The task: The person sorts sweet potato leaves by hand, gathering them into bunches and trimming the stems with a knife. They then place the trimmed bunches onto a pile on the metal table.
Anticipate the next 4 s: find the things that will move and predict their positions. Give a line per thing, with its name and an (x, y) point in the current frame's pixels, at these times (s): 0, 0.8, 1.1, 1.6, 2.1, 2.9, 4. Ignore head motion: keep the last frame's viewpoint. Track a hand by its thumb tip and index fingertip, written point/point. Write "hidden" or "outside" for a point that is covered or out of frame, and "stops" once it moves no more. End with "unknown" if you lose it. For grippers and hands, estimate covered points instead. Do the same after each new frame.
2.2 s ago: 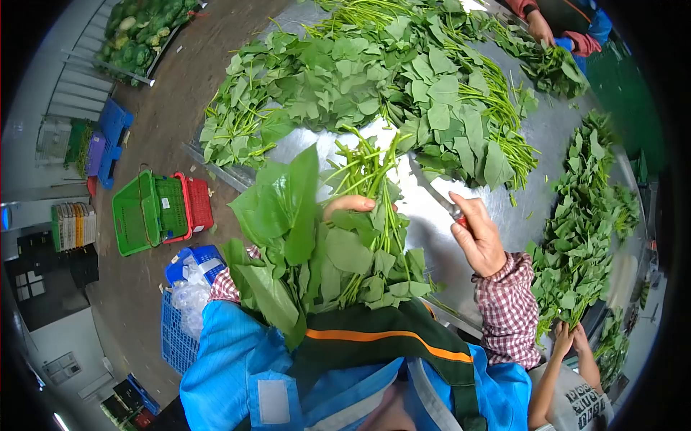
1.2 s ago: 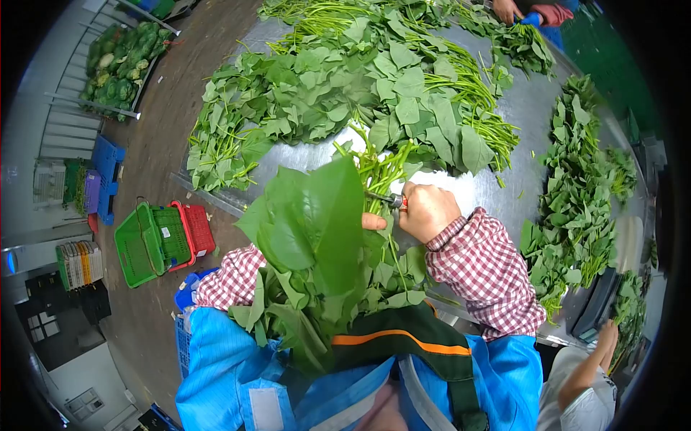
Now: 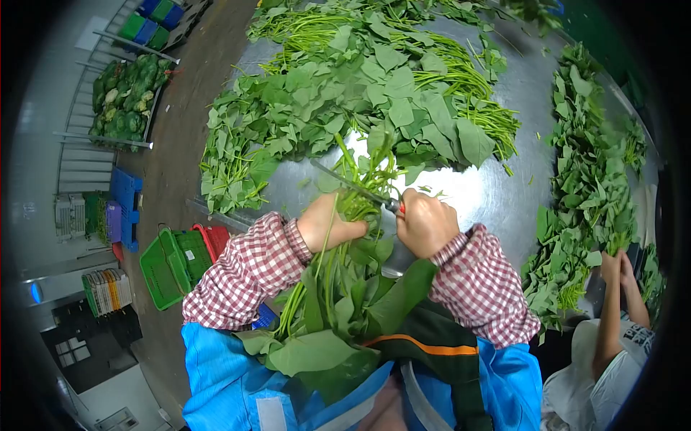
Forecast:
curved knife with red handle: (369, 194) (431, 230) (442, 241) (461, 253) (480, 265) hidden hidden
bunch of sweet potato leaves: (337, 275) (277, 150) (308, 174) stops
bunch of sweet potato leaves: hidden hidden hidden (388, 186) (357, 193) (365, 190) (247, 226)
left hand: (363, 228)/(366, 204) (321, 198)/(347, 176) (297, 228)/(303, 209) (362, 271)/(355, 253) (373, 232)/(380, 216) (390, 243)/(395, 231) (275, 239)/(273, 234)
right hand: (403, 217)/(408, 210) (435, 263)/(437, 255) (450, 253)/(453, 236) (396, 209)/(393, 206) (447, 254)/(445, 239) (398, 263)/(397, 252) (386, 258)/(381, 246)

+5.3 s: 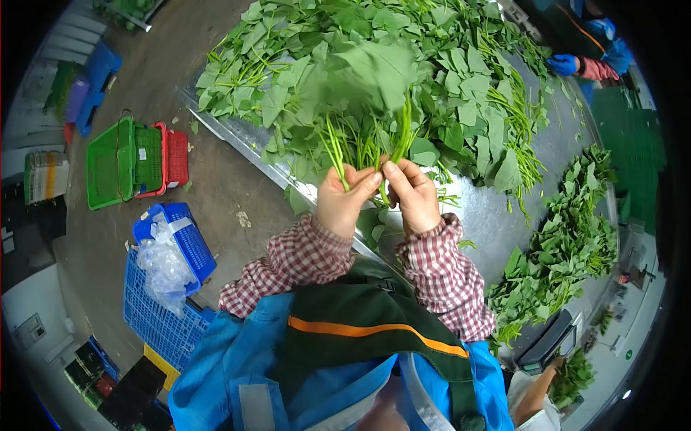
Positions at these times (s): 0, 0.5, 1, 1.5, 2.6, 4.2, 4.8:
bunch of sweet potato leaves: (343, 135) (329, 152) (287, 138) (334, 145) (268, 136) (250, 123) (313, 132)
left hand: (372, 175)/(354, 178) (358, 202)/(350, 192) (319, 160)/(324, 166) (374, 176)/(379, 168) (312, 152)/(311, 137) (301, 136)/(309, 130) (351, 172)/(344, 166)
right hand: (390, 170)/(387, 163) (386, 200)/(391, 200) (416, 158)/(415, 160) (382, 198)/(385, 193) (397, 207)/(398, 202) (403, 207)/(407, 202) (416, 211)/(425, 206)

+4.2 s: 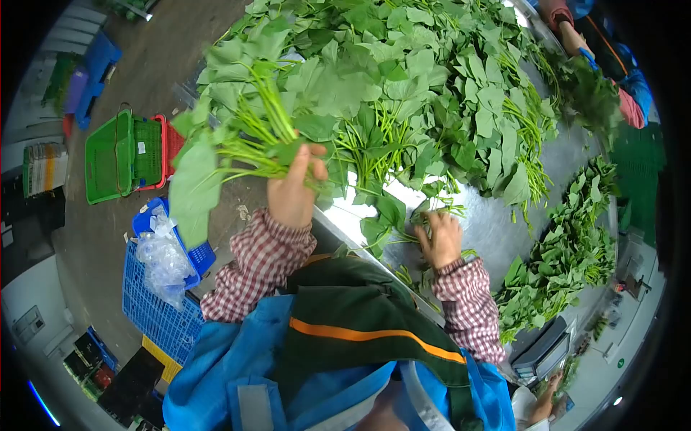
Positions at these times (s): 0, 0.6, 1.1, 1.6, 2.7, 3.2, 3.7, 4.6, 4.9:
bunch of sweet potato leaves: (257, 135) (320, 136) (310, 147) (338, 151) (277, 132) (312, 143) (296, 144) (315, 131) (276, 129)
left hand: (312, 150)/(320, 143) (359, 179)/(352, 172) (353, 182)/(348, 174) (357, 212)/(352, 202) (345, 166)/(341, 157) (340, 177)/(346, 170) (331, 177)/(330, 167) (337, 173)/(337, 166) (301, 154)/(313, 155)
right hand: (412, 221)/(415, 215) (424, 223)/(432, 218) (426, 165)/(417, 161) (457, 154)/(455, 151) (405, 171)/(408, 159) (359, 189)/(360, 184) (371, 187)/(372, 183) (357, 164)/(353, 163) (388, 183)/(393, 173)

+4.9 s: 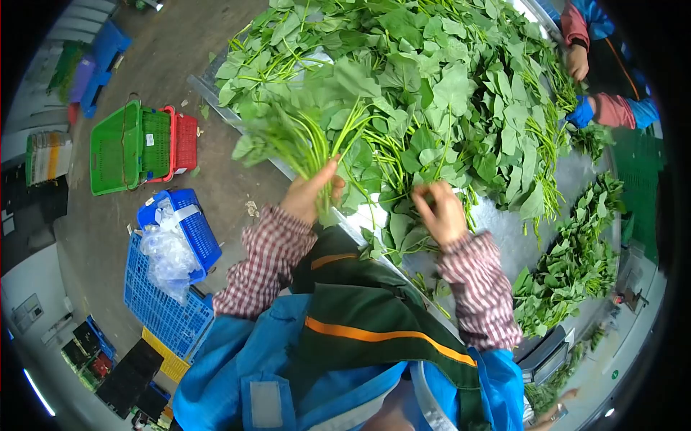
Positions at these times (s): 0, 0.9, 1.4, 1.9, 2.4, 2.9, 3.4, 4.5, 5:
curved knife with red handle: hidden hidden hidden (452, 280) (494, 283) (470, 286) (466, 269) hidden hidden
bunch of sweet potato leaves: (308, 135) (363, 136) (354, 143) (392, 176) (447, 207) (470, 216) (324, 154) (354, 144) (236, 87)
left hand: (335, 163)/(345, 164) (421, 183)/(420, 170) (386, 174)/(403, 172) (410, 184)/(425, 191) (473, 241)/(471, 230) (486, 254)/(484, 243) (391, 178)/(392, 171) (400, 182)/(399, 176) (265, 104)/(281, 96)
right hand: (417, 197)/(422, 186) (436, 183)/(443, 174) (433, 249)/(432, 243) (462, 299)/(468, 284) (481, 309)/(482, 296) (472, 303)/(457, 305) (469, 276)/(472, 265) (422, 205)/(422, 199) (411, 174)/(413, 164)

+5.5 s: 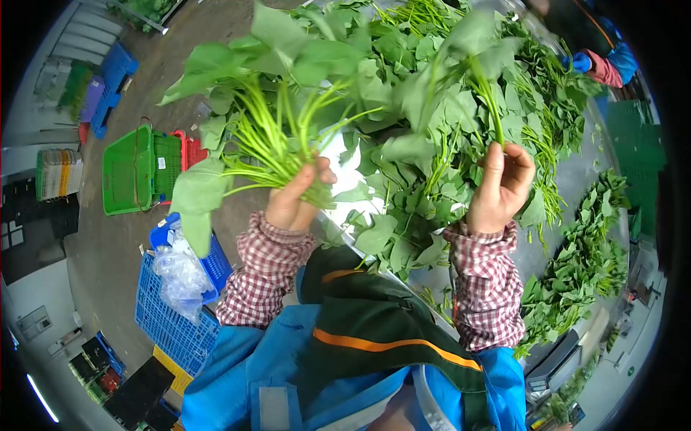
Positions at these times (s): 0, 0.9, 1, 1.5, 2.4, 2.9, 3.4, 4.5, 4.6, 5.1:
bunch of sweet potato leaves: (270, 127) (338, 173) (324, 173) (321, 138) (327, 161) (349, 164) (285, 143) (299, 145) (319, 152) (305, 143)
left hand: (308, 166)/(316, 152) (366, 198)/(375, 199) (345, 184)/(358, 187) (352, 171)/(356, 160) (371, 186)/(372, 185) (385, 214)/(384, 198) (350, 171)/(351, 166) (348, 179)/(350, 175) (358, 180)/(358, 177) (341, 168)/(335, 149)
right hand: (480, 147)/(490, 144) (403, 210)/(398, 205) (421, 226)/(412, 221) (453, 182)/(450, 185) (445, 209)/(444, 206) (413, 221)/(414, 213) (408, 254)/(411, 234) (436, 209)/(440, 199) (424, 188)/(432, 175) (409, 191)/(410, 182)

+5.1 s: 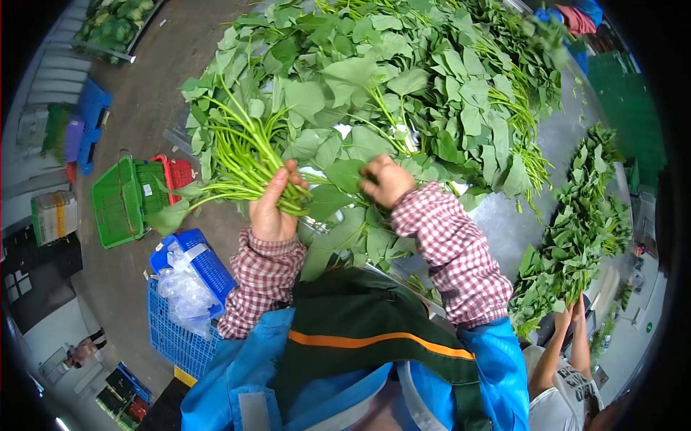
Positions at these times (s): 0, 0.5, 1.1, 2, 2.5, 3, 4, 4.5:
bunch of sweet potato leaves: (243, 156) (231, 173) (227, 169) (319, 157) (232, 153) (278, 157) (244, 144) (254, 147)
left hand: (280, 173)/(276, 154) (277, 188)/(272, 174) (276, 187)/(265, 172) (355, 207)/(348, 188) (285, 168)/(284, 160) (348, 193)/(338, 170) (299, 176)/(286, 158) (310, 186)/(296, 164)
right hand: (370, 180)/(371, 170) (420, 188)/(418, 175) (393, 187)/(392, 182) (361, 203)/(355, 198) (400, 160)/(410, 145) (461, 144)/(453, 142) (346, 208)/(348, 194) (443, 144)/(431, 138)

